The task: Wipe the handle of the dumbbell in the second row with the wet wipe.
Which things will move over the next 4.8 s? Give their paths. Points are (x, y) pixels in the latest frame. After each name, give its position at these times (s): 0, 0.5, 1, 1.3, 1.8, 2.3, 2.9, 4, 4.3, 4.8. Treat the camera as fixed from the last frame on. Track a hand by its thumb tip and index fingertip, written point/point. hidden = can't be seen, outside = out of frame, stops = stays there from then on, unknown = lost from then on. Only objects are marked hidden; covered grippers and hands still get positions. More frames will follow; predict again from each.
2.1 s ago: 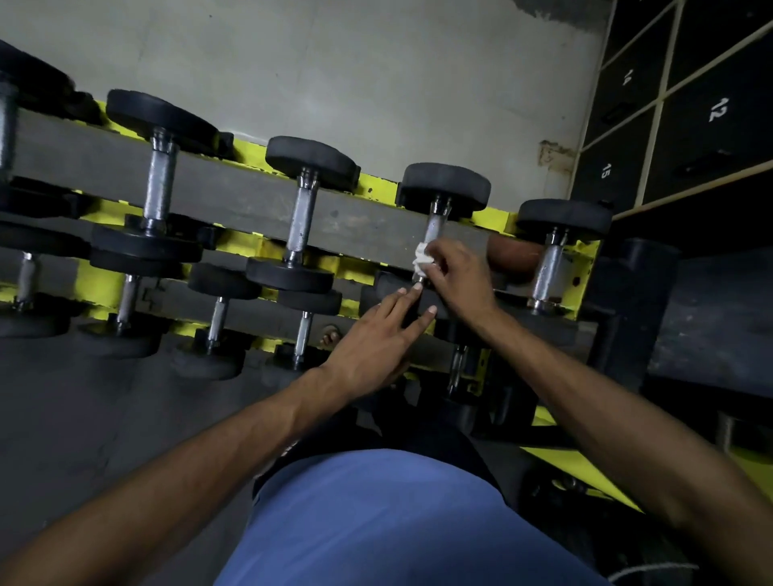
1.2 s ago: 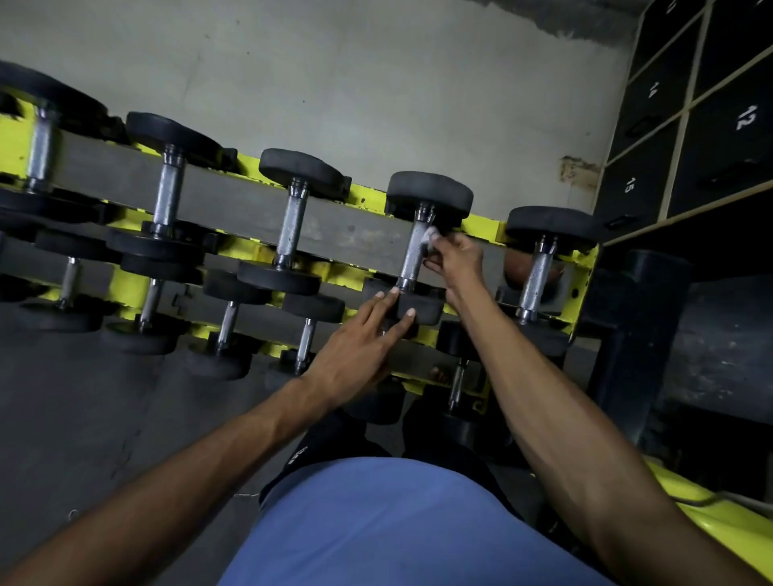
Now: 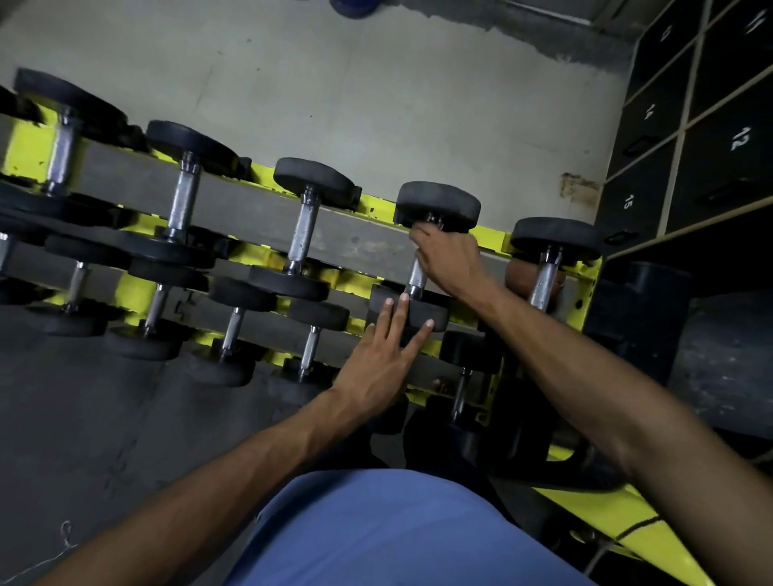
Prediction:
white wet wipe: (433, 264) (430, 278) (427, 291) (430, 272) (435, 240) (425, 257) (412, 279) (418, 224) (438, 236) (425, 247)
left hand: (389, 364)/(425, 313) (390, 362)/(423, 313) (397, 365)/(423, 314) (388, 362)/(425, 314) (390, 364)/(423, 314) (390, 367)/(427, 314) (389, 371)/(425, 315) (378, 363)/(424, 317) stops
right hand: (421, 245)/(419, 237) (413, 285)/(409, 285) (429, 289)/(432, 291) (439, 236)/(429, 222) (437, 236)/(444, 241) (409, 264)/(412, 259) (414, 275)/(421, 271) (444, 234)/(425, 224) (440, 236)/(443, 237) (409, 280)/(410, 283)

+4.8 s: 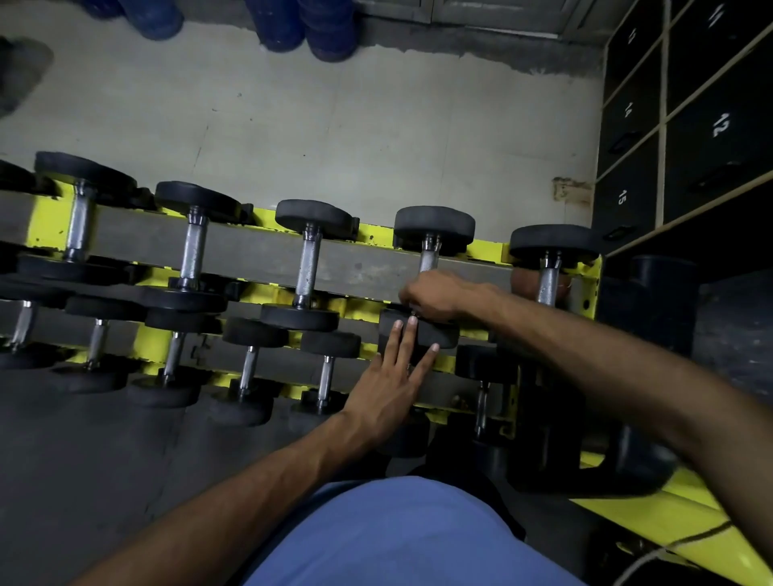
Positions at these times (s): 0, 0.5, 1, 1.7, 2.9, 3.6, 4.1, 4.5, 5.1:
white wet wipe: (426, 267) (415, 279) (440, 256) (429, 308) (545, 327) (551, 328) (556, 299) (560, 275) (545, 313)
left hand: (389, 384)/(432, 335) (391, 387)/(431, 335) (392, 384)/(432, 334) (407, 392)/(434, 335) (564, 406)/(567, 352) (563, 395)/(569, 346) stops
right hand: (414, 301)/(416, 303) (421, 286)/(419, 283) (439, 258)/(441, 257) (431, 310)/(431, 312) (554, 321)/(545, 321) (554, 329)/(557, 330) (549, 283)/(534, 267) (560, 273)/(563, 275) (548, 303)/(542, 308)

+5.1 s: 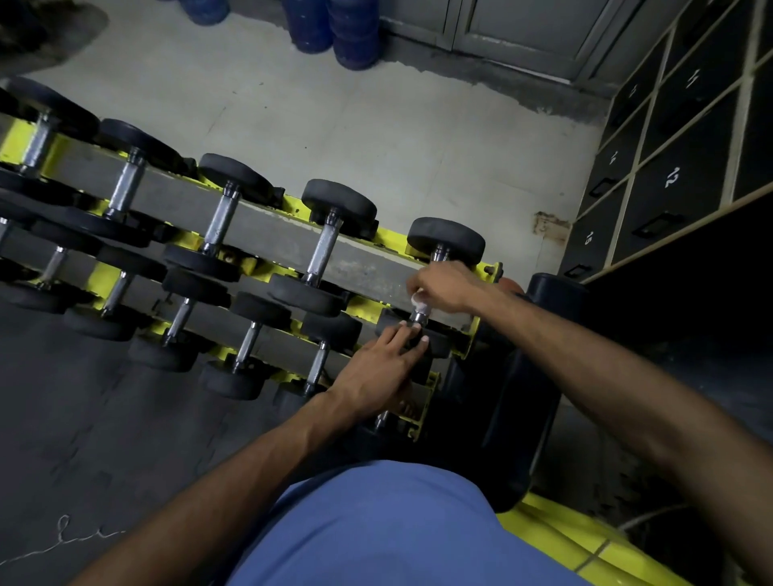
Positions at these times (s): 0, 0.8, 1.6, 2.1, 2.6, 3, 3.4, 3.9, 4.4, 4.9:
white wet wipe: (419, 301) (419, 320) (425, 274) (437, 277) (422, 281) (419, 305) (420, 306) (422, 307) (423, 308) (440, 297)
right hand: (422, 291)/(418, 297) (420, 320)/(421, 316) (441, 289)/(433, 274) (439, 277)/(441, 272) (438, 284)/(420, 278) (432, 298)/(416, 296) (414, 311)/(413, 318) (420, 309)/(410, 312) (422, 309)/(428, 303) (442, 293)/(433, 282)

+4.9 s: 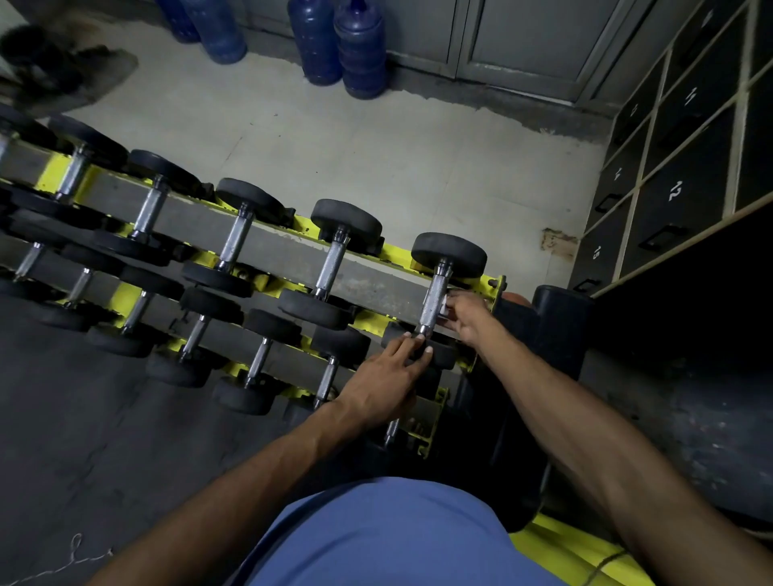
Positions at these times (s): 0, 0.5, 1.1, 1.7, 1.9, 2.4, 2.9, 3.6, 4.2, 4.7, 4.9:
white wet wipe: (444, 309) (446, 292) (449, 295) (419, 317) (421, 312) (425, 299) (422, 313) (414, 325) (438, 332) (447, 297) (430, 277)
right hand: (447, 306)/(438, 295) (451, 285)/(448, 280) (454, 294)/(452, 286) (424, 309)/(420, 314) (432, 297)/(427, 299) (430, 291)/(425, 291) (428, 306)/(420, 306) (423, 331)/(419, 331) (442, 333)/(432, 334) (447, 306)/(439, 289) (448, 293)/(433, 281)

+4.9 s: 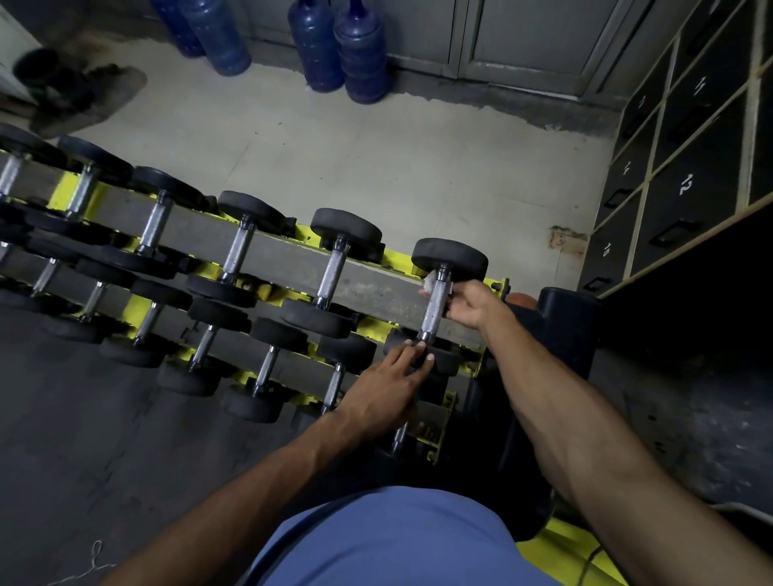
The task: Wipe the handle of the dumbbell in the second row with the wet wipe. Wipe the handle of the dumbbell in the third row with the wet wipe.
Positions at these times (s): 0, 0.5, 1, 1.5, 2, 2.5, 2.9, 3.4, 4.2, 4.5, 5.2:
white wet wipe: (431, 283) (446, 287) (425, 294) (403, 300) (379, 307) outside outside outside outside outside outside
left hand: (414, 394)/(431, 347) (413, 396)/(430, 347) (412, 401)/(430, 351) (411, 402)/(430, 351) (370, 378)/(375, 335) outside outside outside outside outside outside
right hand: (450, 298)/(435, 286) (448, 290)/(450, 287) (426, 319)/(421, 315) (443, 285)/(432, 278) (381, 296)/(379, 302) outside outside outside outside outside outside

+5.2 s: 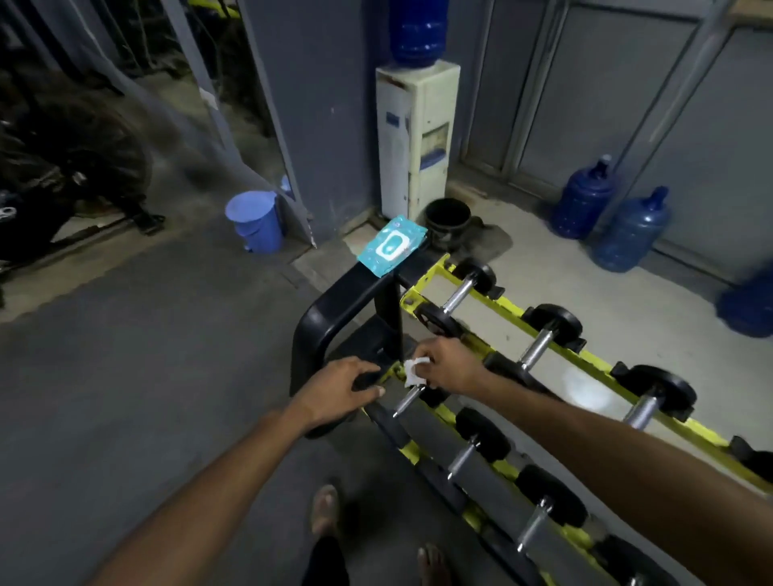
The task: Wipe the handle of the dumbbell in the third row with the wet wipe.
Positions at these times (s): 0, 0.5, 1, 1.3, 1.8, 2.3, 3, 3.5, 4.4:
white wet wipe: (415, 371) (421, 383) (413, 404) (409, 404) (404, 404) (399, 403) (411, 407) (414, 403) (409, 410)
left hand: (386, 391)/(378, 374) (385, 395)/(382, 389) (395, 427)/(392, 401) (393, 431)/(386, 399) (375, 439)/(387, 409) (362, 438)/(385, 418) (368, 434)/(386, 420) stops
right hand: (418, 366)/(423, 372) (425, 382)/(420, 386) (417, 406)/(413, 400) (402, 416)/(397, 413) (407, 416)/(404, 412) (405, 399)/(408, 401) (408, 414)/(407, 405) (416, 402)/(411, 394) (407, 414)/(407, 409)

